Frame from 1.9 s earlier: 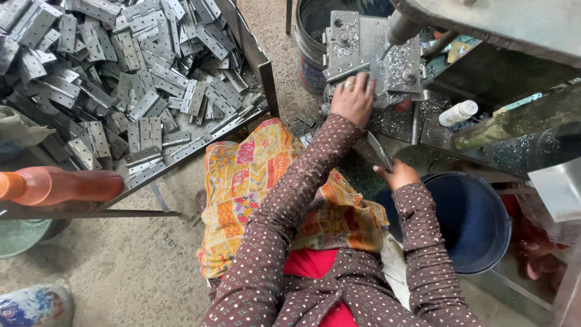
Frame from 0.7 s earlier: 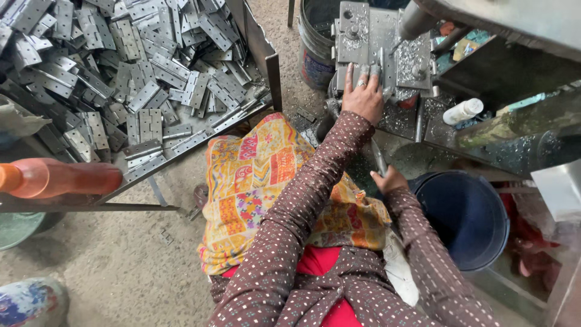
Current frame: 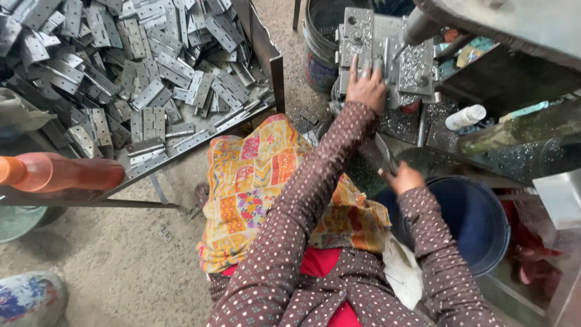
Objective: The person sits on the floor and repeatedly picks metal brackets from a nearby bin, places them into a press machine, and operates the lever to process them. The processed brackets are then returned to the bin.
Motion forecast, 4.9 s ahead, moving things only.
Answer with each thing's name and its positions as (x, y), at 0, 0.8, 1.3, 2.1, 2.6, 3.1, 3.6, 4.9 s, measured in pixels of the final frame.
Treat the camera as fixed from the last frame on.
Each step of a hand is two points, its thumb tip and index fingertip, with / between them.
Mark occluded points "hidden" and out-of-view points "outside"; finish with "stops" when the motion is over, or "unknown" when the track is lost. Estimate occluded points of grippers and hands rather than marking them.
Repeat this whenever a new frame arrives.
steel press lever: (386, 154) (383, 151) (393, 152) (401, 145) (404, 147) (393, 146) (394, 149) (386, 153)
perforated steel hinge: (385, 56) (386, 36) (393, 32) (393, 32) (393, 32) (393, 32) (393, 32) (389, 14)
perforated steel hinge: (199, 88) (199, 88) (199, 88) (189, 70) (190, 74) (292, 68) (396, 84) (389, 55)
left hand: (378, 89)/(382, 85) (383, 82)/(380, 84) (359, 90)/(360, 68) (211, 90)/(208, 78) (206, 88)/(204, 78) (296, 82)/(296, 66) (382, 112)/(382, 98) (385, 78)/(382, 72)
right hand: (380, 173)/(396, 174) (380, 172)/(394, 172) (383, 170)/(397, 177) (394, 165)/(405, 175) (397, 167)/(412, 177) (387, 164)/(402, 164) (388, 164)/(405, 165) (380, 168)/(396, 164)

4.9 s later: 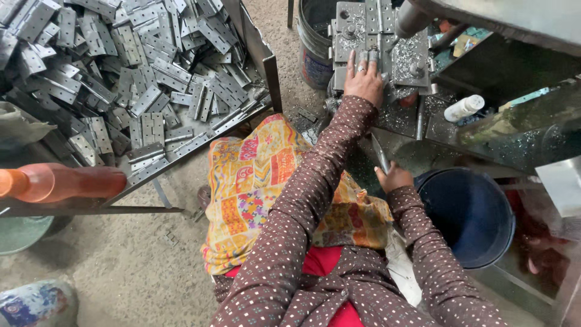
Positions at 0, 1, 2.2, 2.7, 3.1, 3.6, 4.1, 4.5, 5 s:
perforated steel hinge: (379, 57) (382, 55) (384, 39) (383, 40) (386, 95) (376, 68) (367, 67) (380, 73) (381, 63)
left hand: (377, 79)/(374, 73) (375, 85)/(375, 83) (376, 76)/(373, 78) (379, 70)/(375, 76) (379, 116)/(381, 101) (369, 65)/(360, 60) (369, 79)/(346, 53) (376, 92)/(376, 76) (378, 90)/(373, 80)

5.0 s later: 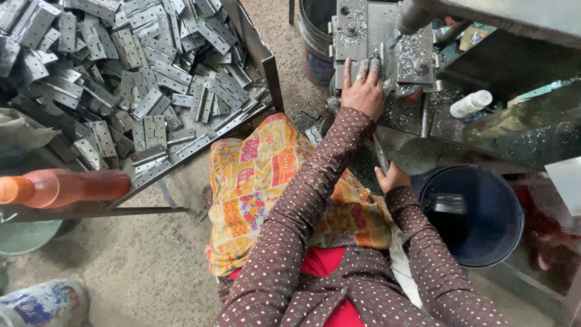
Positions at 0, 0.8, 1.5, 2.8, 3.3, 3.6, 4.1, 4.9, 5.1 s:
steel press lever: (380, 154) (384, 156) (386, 149) (402, 150) (396, 149) (392, 149) (391, 149) (388, 147) (381, 157)
perforated steel hinge: (381, 65) (382, 60) (382, 42) (380, 35) (380, 35) (380, 35) (382, 35) (383, 15) (382, 15)
perforated steel hinge: (202, 104) (202, 104) (202, 104) (211, 92) (256, 75) (363, 83) (379, 80) (382, 58) (381, 57)
left hand: (379, 92)/(375, 82) (377, 83)/(377, 76) (381, 77)/(377, 77) (222, 108)/(206, 98) (260, 92)/(239, 68) (364, 101)/(355, 79) (381, 99)/(376, 81) (382, 83)/(378, 77) (381, 80)/(378, 76)
right hand: (375, 168)/(387, 169) (380, 171)/(393, 172) (382, 172)/(399, 172) (396, 169)/(410, 180) (390, 165)/(405, 167) (388, 166)/(405, 166) (389, 165)/(404, 165) (386, 168)/(401, 167) (377, 169)/(390, 169)

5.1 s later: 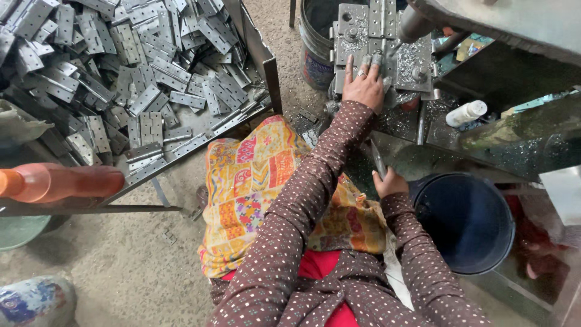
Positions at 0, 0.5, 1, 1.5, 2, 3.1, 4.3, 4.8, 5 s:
steel press lever: (378, 159) (379, 160) (388, 151) (386, 157) (386, 154) (387, 152) (385, 155) (377, 158) (386, 148)
perforated steel hinge: (382, 60) (381, 53) (386, 42) (388, 48) (386, 110) (375, 88) (383, 76) (378, 71) (382, 61)
left hand: (380, 82)/(377, 79) (380, 79)/(376, 80) (380, 80)/(378, 79) (381, 82)/(375, 87) (381, 116)/(380, 103) (361, 96)/(357, 83) (380, 95)/(377, 83) (379, 94)/(376, 83) (380, 88)/(376, 79)
right hand: (374, 171)/(386, 171) (375, 174)/(390, 172) (386, 174)/(401, 171) (381, 175)/(396, 174) (381, 171)/(395, 168) (383, 168)/(402, 167) (381, 171)/(396, 170) (372, 173)/(385, 172) (382, 171)/(396, 167)

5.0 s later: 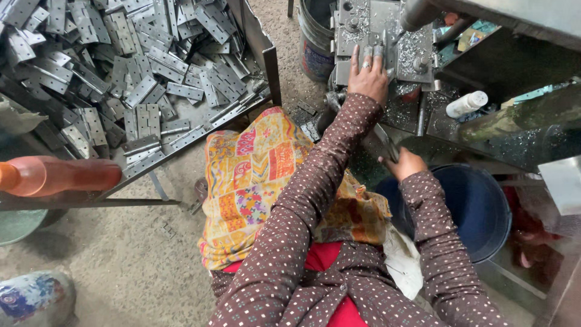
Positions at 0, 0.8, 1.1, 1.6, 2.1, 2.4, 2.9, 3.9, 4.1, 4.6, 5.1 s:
steel press lever: (387, 143) (376, 157) (382, 153) (382, 153) (396, 144) (398, 144) (398, 142) (394, 145) (391, 144) (387, 145) (382, 149)
perforated steel hinge: (384, 53) (385, 45) (385, 44) (386, 24) (385, 27) (385, 27) (385, 27) (385, 27) (385, 27) (385, 27) (386, 22)
perforated steel hinge: (213, 87) (213, 87) (213, 87) (213, 87) (213, 87) (225, 68) (233, 81) (234, 81) (242, 84) (378, 78) (385, 68)
left hand: (382, 80)/(378, 71) (382, 77)/(380, 70) (381, 78)/(380, 76) (386, 71)/(384, 74) (238, 81)/(225, 62) (227, 74)/(220, 54) (236, 84)/(240, 72) (224, 95)/(217, 79) (237, 90)/(220, 73) (371, 98)/(366, 79) (387, 84)/(378, 66)
right hand: (383, 165)/(397, 162) (373, 169)/(387, 168) (376, 169)/(388, 170) (376, 167)/(388, 166) (389, 163)/(402, 165) (390, 162)/(403, 164) (392, 160)/(405, 162) (388, 161)/(403, 162) (384, 161)/(400, 161) (382, 161)/(401, 162) (380, 169)/(389, 168)

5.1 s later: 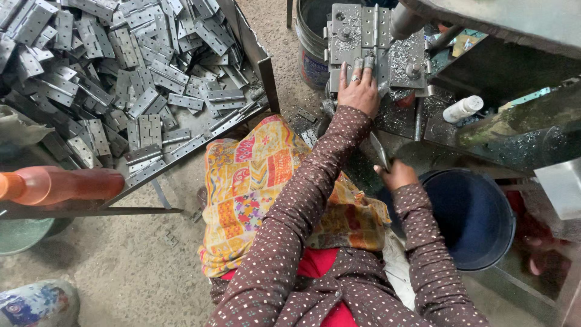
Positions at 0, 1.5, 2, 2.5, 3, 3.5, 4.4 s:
perforated steel hinge: (375, 71) (371, 48) (373, 36) (373, 85) (381, 75) (355, 79) (368, 74)
left hand: (380, 87)/(371, 70) (369, 79)/(367, 73) (373, 68)/(369, 68) (368, 113)/(368, 105) (383, 82)/(383, 74) (351, 102)/(343, 78) (366, 95)/(364, 79)

